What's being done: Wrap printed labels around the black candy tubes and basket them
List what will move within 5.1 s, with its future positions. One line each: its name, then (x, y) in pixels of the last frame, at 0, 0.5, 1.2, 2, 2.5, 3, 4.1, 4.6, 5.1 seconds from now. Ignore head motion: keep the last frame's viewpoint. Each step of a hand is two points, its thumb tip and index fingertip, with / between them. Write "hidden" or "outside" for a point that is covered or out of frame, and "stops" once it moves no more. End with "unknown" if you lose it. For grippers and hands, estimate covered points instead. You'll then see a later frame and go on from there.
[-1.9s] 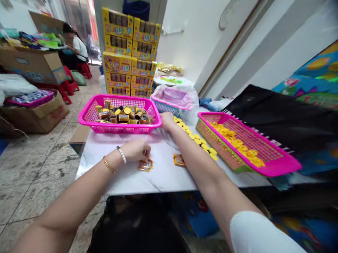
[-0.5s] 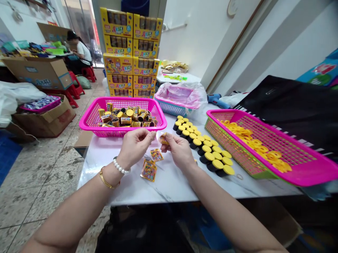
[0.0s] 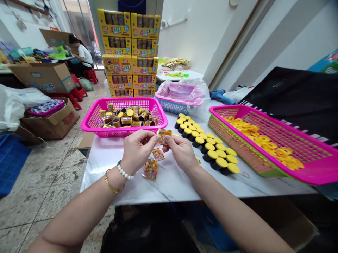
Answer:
yellow printed label sleeve: (164, 136) (164, 137) (156, 138) (157, 137) (156, 136) (154, 138) (153, 135) (156, 142) (155, 142)
black tube with yellow cap: hidden hidden (177, 138) (169, 134) (168, 137) (165, 137) (163, 138) (159, 142) (157, 143)
left hand: (159, 136)/(158, 140) (162, 137)/(159, 137) (156, 132)/(152, 135) (154, 134)/(156, 136) (152, 133)/(153, 136) (152, 134)/(156, 137) (160, 139)/(157, 138) (160, 138)/(156, 139) (161, 146)/(161, 139)
right hand: (164, 135)/(162, 147) (163, 137)/(161, 147) (170, 135)/(171, 129) (173, 136)/(167, 131) (164, 139)/(168, 134) (162, 140)/(169, 136) (162, 144)/(163, 132) (159, 147)/(161, 139) (161, 144)/(160, 139)

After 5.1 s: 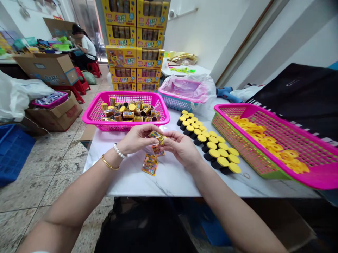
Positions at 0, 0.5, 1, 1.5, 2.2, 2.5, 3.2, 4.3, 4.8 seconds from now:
yellow printed label sleeve: (156, 136) (154, 135) (155, 137) (157, 131) (159, 135) (160, 141) (160, 143) hidden hidden
left hand: (162, 141)/(163, 134) (160, 133)/(156, 134) (158, 143)/(162, 137) (163, 136)/(159, 122) (162, 133)/(159, 135) (162, 132)/(158, 138) (164, 131)/(161, 144) (158, 139)/(155, 141) (160, 147)/(156, 144)
right hand: (162, 139)/(161, 135) (159, 140)/(164, 133) (161, 139)/(159, 138) (159, 140)/(165, 132) (162, 142)/(164, 134) (164, 143)/(164, 137) (163, 146)/(164, 141) (154, 108)/(157, 95) (163, 137)/(163, 139)

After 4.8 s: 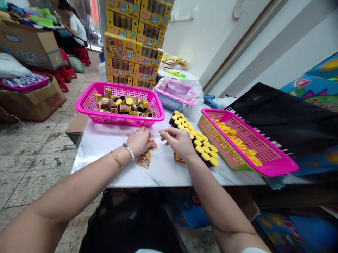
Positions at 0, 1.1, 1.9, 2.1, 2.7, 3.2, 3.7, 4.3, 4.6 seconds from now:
yellow printed label sleeve: (153, 145) (159, 129) (161, 128) (160, 127) (162, 132) (164, 136) (160, 131) (155, 129) (155, 128)
black tube with yellow cap: (212, 162) (212, 162) (212, 162) (212, 162) (217, 163) (222, 163) (164, 139) (166, 127) (164, 128)
left hand: (153, 142)/(150, 139) (156, 129)/(153, 134) (162, 127)/(159, 130) (158, 127)/(155, 128) (162, 131)/(154, 133) (164, 132)/(156, 135) (161, 128)/(157, 131) (152, 126)/(152, 127) (151, 125)/(153, 127)
right hand: (159, 132)/(158, 134) (159, 130)/(156, 131) (159, 129)/(160, 133) (156, 130)/(157, 134) (210, 145)/(210, 144) (216, 161)/(231, 157) (167, 138)/(166, 135) (172, 127)/(167, 126) (166, 127)/(168, 127)

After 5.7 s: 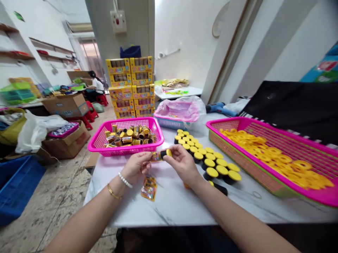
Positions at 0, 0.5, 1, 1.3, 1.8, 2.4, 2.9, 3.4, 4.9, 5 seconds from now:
yellow printed label sleeve: (156, 156) (157, 156) (152, 160) (152, 159) (153, 162) (155, 161) (153, 160) (154, 167) hidden hidden
black tube with yellow cap: (165, 154) (165, 155) (160, 159) (157, 159) (156, 163) (156, 162) (155, 161) (154, 168) hidden hidden
black tube with yellow cap: (219, 188) (219, 188) (219, 188) (219, 188) (219, 188) (219, 188) (219, 188) (219, 188) (174, 168) (171, 167)
yellow printed label sleeve: hidden hidden hidden hidden (149, 189) (149, 189) (149, 189) (149, 189) (153, 183) (152, 178)
left hand: (155, 154)/(154, 159) (156, 155)/(155, 156) (158, 160)/(157, 159) (158, 161)/(157, 158) (160, 162)/(158, 158) (158, 167)/(160, 160) (160, 160)/(157, 159) (155, 152)/(154, 170) (155, 180)/(153, 179) (153, 175)/(152, 174)
right hand: (164, 156)/(169, 153) (165, 158)/(169, 151) (162, 165)/(161, 155) (159, 168)/(157, 155) (159, 166)/(161, 161) (160, 160)/(163, 163) (157, 168)/(160, 160) (159, 171)/(157, 163) (175, 171)/(173, 166) (173, 169)/(171, 166)

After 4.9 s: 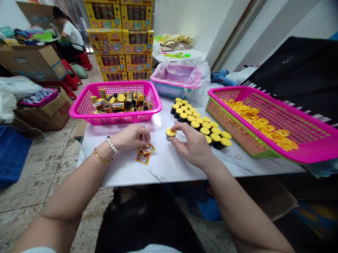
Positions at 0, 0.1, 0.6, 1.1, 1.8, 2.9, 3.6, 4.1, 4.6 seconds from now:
black tube with yellow cap: (171, 134) (166, 133) (164, 135) (162, 137) hidden (166, 115) (158, 122) (157, 126) (149, 125)
yellow printed label sleeve: (148, 148) (148, 144) (145, 134) (152, 122) (153, 122) (148, 119) (148, 122) (147, 125) (143, 124)
left hand: (149, 146)/(148, 145) (148, 141)/(147, 141) (149, 125)/(150, 111) (141, 110)/(138, 117) (153, 120)/(152, 123) (143, 120)/(143, 120) (150, 120)/(146, 123) (154, 126)/(155, 122) (153, 128)/(154, 121)
right hand: (171, 136)/(170, 132) (168, 136)/(167, 132) (144, 126)/(148, 131) (155, 118)/(155, 129) (157, 120)/(158, 131) (171, 115)/(170, 110) (160, 121)/(162, 117) (159, 128)/(162, 119) (154, 131)/(153, 123)

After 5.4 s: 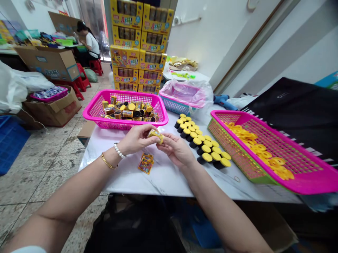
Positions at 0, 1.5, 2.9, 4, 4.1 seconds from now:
yellow printed label sleeve: (146, 163) (146, 163) (166, 139) (165, 141) (164, 138)
black tube with yellow cap: (205, 158) (205, 158) (205, 158) (206, 156) (198, 146)
left hand: (161, 139)/(160, 136) (145, 161)/(145, 159) (163, 135)/(160, 137) (163, 138)/(161, 140) (159, 136)/(160, 137)
right hand: (161, 137)/(160, 136) (157, 109)/(159, 101) (169, 136)/(164, 144) (203, 152)/(209, 153) (203, 149)/(211, 141)

